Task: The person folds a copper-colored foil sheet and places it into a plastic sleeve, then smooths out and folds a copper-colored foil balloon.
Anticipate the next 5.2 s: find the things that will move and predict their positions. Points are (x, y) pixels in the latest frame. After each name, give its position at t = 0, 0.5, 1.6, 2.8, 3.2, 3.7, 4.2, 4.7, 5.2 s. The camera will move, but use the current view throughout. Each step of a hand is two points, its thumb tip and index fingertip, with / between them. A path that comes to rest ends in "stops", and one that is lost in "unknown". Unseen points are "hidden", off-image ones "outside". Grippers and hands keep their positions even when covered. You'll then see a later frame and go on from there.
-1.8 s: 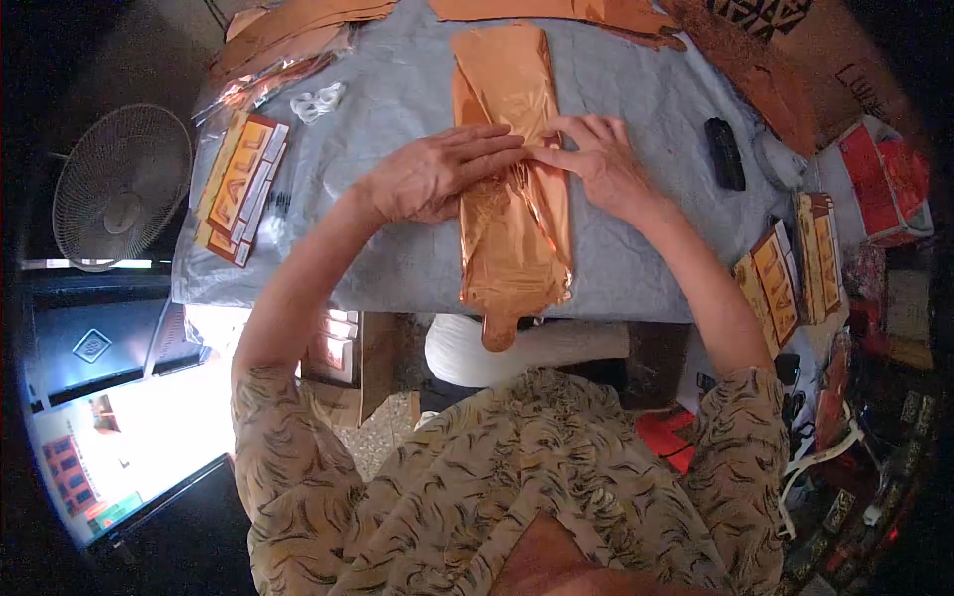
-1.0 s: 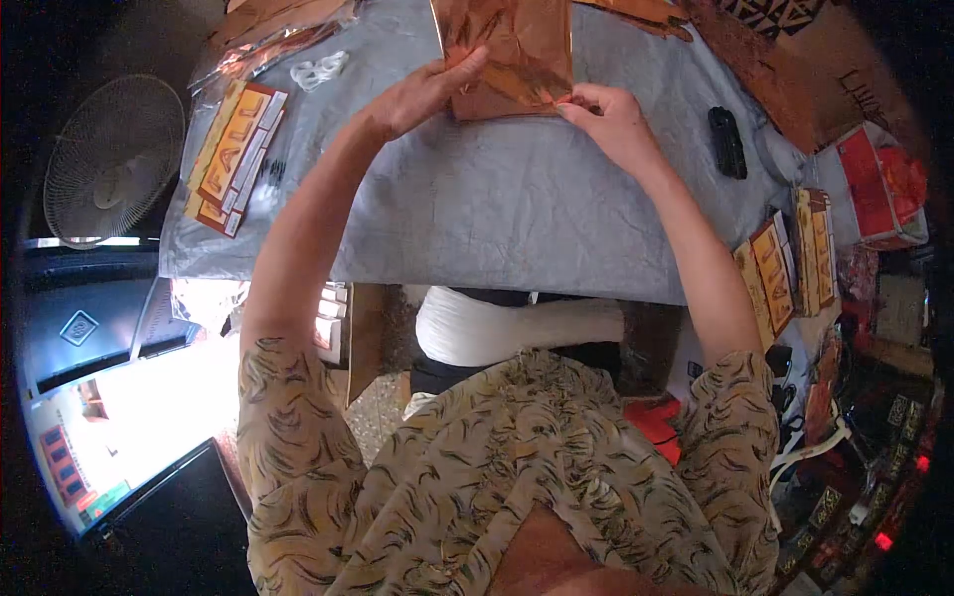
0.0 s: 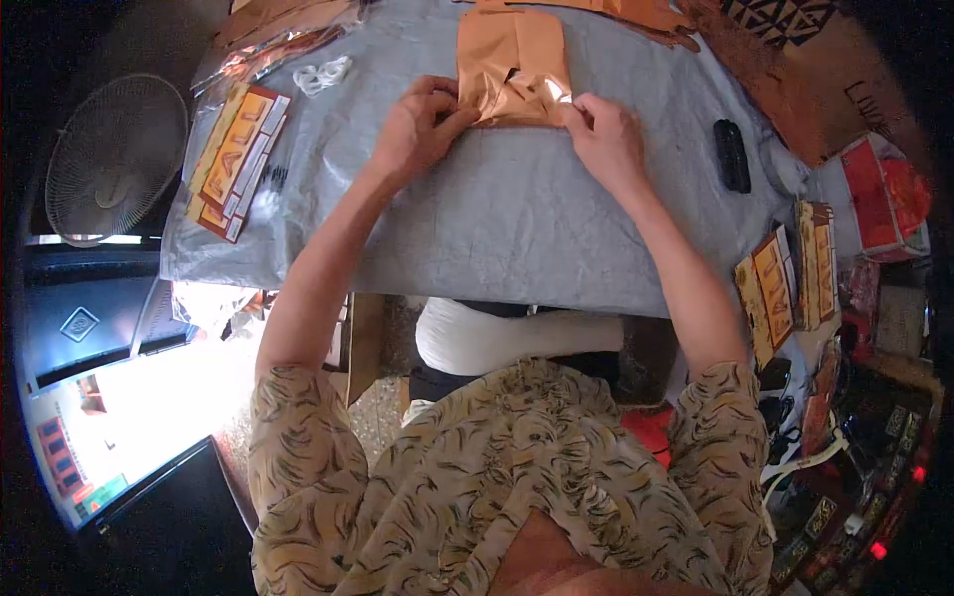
copper-colored foil balloon: (513, 72) (507, 67) (510, 60) (539, 121) (552, 180) (530, 177) (535, 164) stops
left hand: (475, 115)/(461, 112) (473, 112)/(460, 118) (501, 114)/(497, 66) (459, 87)/(448, 24) (479, 132)/(510, 107) (457, 105)/(458, 89) (476, 86)/(471, 77) (476, 82)/(478, 76) (472, 81)/(480, 74)
right hand: (563, 109)/(577, 117) (543, 91)/(557, 59) (519, 70)/(547, 39) (604, 108)/(604, 88) (619, 183)/(617, 145) (539, 156)/(552, 105) (543, 144)/(562, 95) stops

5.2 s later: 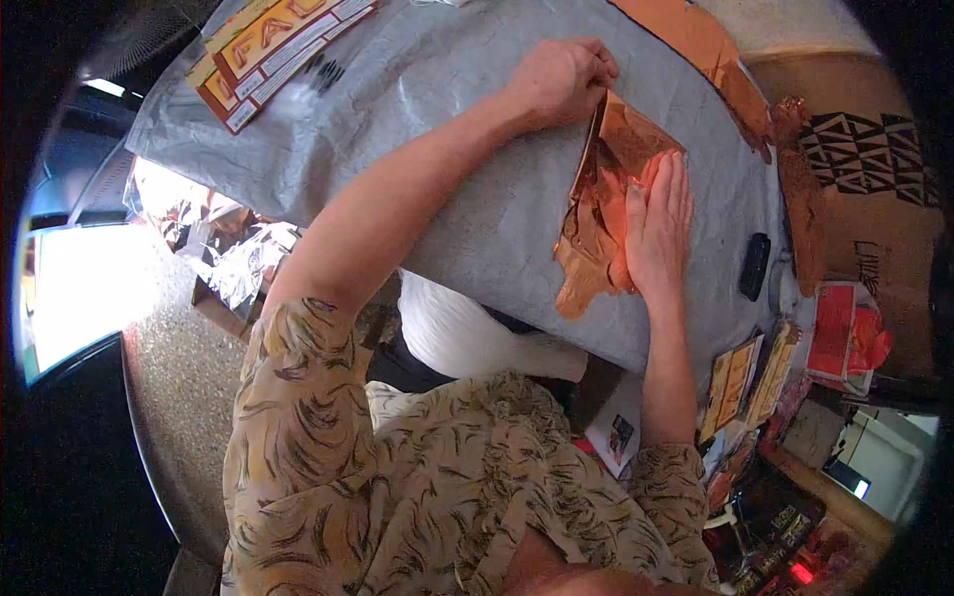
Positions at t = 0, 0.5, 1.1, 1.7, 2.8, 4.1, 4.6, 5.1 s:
copper-colored foil balloon: (613, 197) (614, 198) (613, 197) (611, 198) (609, 204) (635, 218) stops
left hand: (597, 89)/(604, 86) (606, 87)/(606, 84) (602, 71)/(594, 57) (607, 90)/(610, 76) (575, 176)/(606, 123) (583, 228)/(625, 191) (589, 229)/(628, 196) (583, 236)/(630, 172)
right hand: (634, 186)/(671, 154) (635, 187)/(673, 157) (634, 188)/(672, 156) (632, 190)/(670, 156) (630, 190)/(666, 154) (709, 222)/(710, 192) (678, 247)/(669, 224) (677, 243)/(668, 222)

